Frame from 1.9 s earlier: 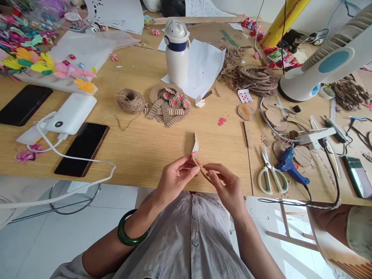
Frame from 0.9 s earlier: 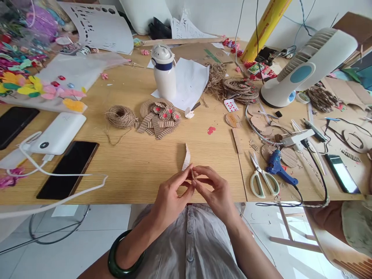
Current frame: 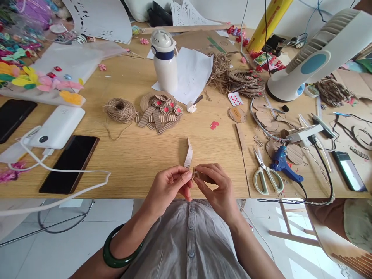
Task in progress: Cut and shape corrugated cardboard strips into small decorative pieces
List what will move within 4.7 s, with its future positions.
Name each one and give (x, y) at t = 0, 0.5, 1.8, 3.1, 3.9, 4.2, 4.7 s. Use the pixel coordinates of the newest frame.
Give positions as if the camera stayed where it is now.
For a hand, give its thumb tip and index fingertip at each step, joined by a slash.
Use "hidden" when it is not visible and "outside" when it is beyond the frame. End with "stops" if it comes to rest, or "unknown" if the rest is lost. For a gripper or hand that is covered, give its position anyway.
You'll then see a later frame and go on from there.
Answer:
left hand: (193, 172)/(191, 180) (191, 175)/(190, 183) (189, 174)/(186, 180) (203, 178)/(199, 184) (193, 173)/(194, 184) (198, 176)/(194, 186) (197, 174)/(189, 186)
right hand: (196, 178)/(192, 171) (195, 178)/(189, 172) (196, 177)/(191, 168) (202, 179)/(202, 182) (201, 176)/(199, 180) (199, 177)/(198, 181) (199, 174)/(198, 178)

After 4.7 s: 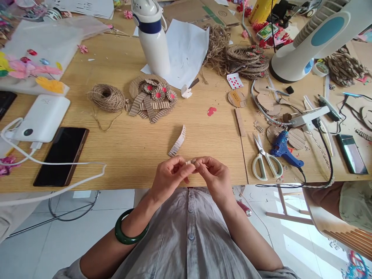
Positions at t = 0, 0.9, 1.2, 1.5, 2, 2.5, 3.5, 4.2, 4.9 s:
long brown corrugated cardboard strip: (189, 163) (192, 164) (187, 164) (192, 164) (193, 162) (195, 160) (197, 154) (193, 156) (189, 157)
left hand: (193, 162)/(185, 174) (188, 161)/(184, 173) (192, 163)/(185, 175) (188, 163)/(180, 177) (191, 164)/(184, 176) (185, 163)/(181, 176) (185, 162)/(184, 178) (191, 164)/(183, 150) (193, 160)/(191, 155)
right hand: (195, 162)/(194, 166) (193, 166)/(192, 168) (193, 166)/(193, 171) (197, 162)/(196, 169) (196, 162)/(197, 167) (196, 160)/(194, 162) (215, 146)/(209, 148) (203, 156)/(203, 158) (199, 161)/(198, 162)

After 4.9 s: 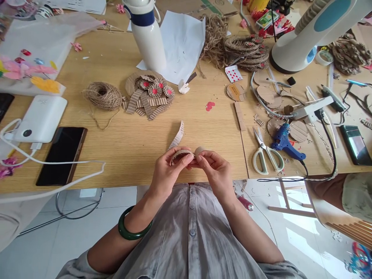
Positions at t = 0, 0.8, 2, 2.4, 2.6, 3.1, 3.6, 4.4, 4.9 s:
long brown corrugated cardboard strip: (188, 153) (190, 153) (200, 159) (198, 157) (197, 157) (196, 158) (199, 167) (188, 164) (181, 168)
white-handled scissors: (265, 152) (265, 152) (265, 152) (265, 152) (265, 152) (265, 152) (264, 151) (262, 150) (225, 180)
left hand: (192, 155)/(189, 151) (188, 152)/(188, 149) (197, 162)/(204, 155) (194, 161)/(200, 158) (195, 162)/(200, 160) (191, 160)/(195, 153) (199, 166)/(203, 155) (189, 152)/(194, 155) (185, 151)/(186, 159)
right hand: (197, 156)/(197, 157) (207, 158)/(203, 161) (204, 162)/(204, 165) (202, 160)/(202, 162) (201, 160)/(201, 162) (201, 161)/(198, 160) (203, 158)/(201, 160) (264, 158)/(265, 148) (237, 195)/(206, 175)

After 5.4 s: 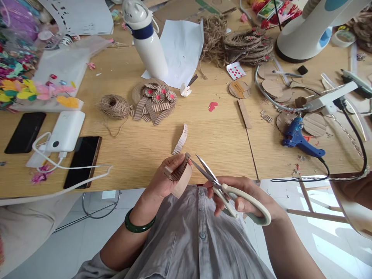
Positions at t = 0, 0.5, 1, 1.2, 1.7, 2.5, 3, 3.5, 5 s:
long brown corrugated cardboard strip: (182, 172) (182, 172) (186, 173) (193, 176) (194, 168) (202, 162) (200, 164) (201, 161) (195, 153)
white-handled scissors: (224, 191) (224, 189) (224, 187) (223, 179) (255, 147) (260, 144) stops
left hand: (184, 155)/(186, 165) (184, 155)/(187, 165) (190, 161)/(189, 178) (197, 167)/(202, 174) (194, 157)/(197, 164) (202, 155)/(204, 160) (199, 156)/(202, 165) (201, 156)/(201, 146) (199, 161)/(198, 166)
right hand: (239, 206)/(206, 188) (240, 203)/(208, 188) (239, 192)/(209, 188) (231, 181)/(207, 181) (252, 151)/(253, 140) (206, 157)/(209, 161) (203, 158)/(205, 163) (206, 157)/(209, 160) (202, 159)/(202, 163)

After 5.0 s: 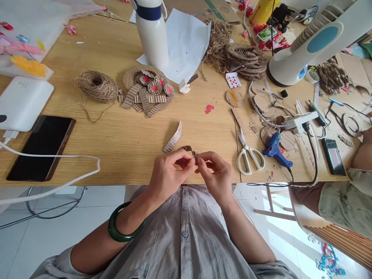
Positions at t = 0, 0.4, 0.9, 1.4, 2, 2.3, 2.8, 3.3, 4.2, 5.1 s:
long brown corrugated cardboard strip: (191, 153) (193, 155) (196, 157) (196, 160) (194, 156) (198, 161) (198, 160) (200, 156) (202, 159) (203, 155)
left hand: (193, 161)/(192, 166) (197, 158)/(194, 164) (196, 156)/(196, 166) (197, 156)/(194, 167) (198, 159)/(195, 167) (196, 160)/(195, 172) (199, 161)/(199, 170) (197, 158)/(198, 168) (198, 163)/(199, 173) (199, 161)/(199, 170)
right hand: (197, 160)/(196, 163) (198, 157)/(197, 162) (200, 154)/(199, 161) (198, 154)/(198, 161) (197, 156)/(198, 160) (205, 152)/(202, 163) (201, 156)/(201, 164) (198, 157)/(200, 163) (208, 152)/(207, 160) (201, 158)/(201, 165)

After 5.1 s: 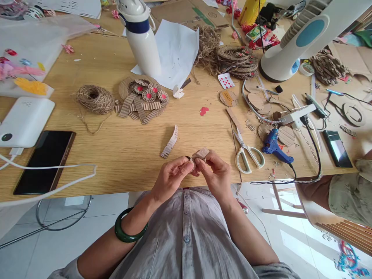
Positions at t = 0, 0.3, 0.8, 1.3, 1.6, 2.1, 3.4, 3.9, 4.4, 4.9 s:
long brown corrugated cardboard strip: (198, 157) (197, 158) (199, 156) (199, 156) (203, 157) (202, 157) (203, 158) (204, 155) stops

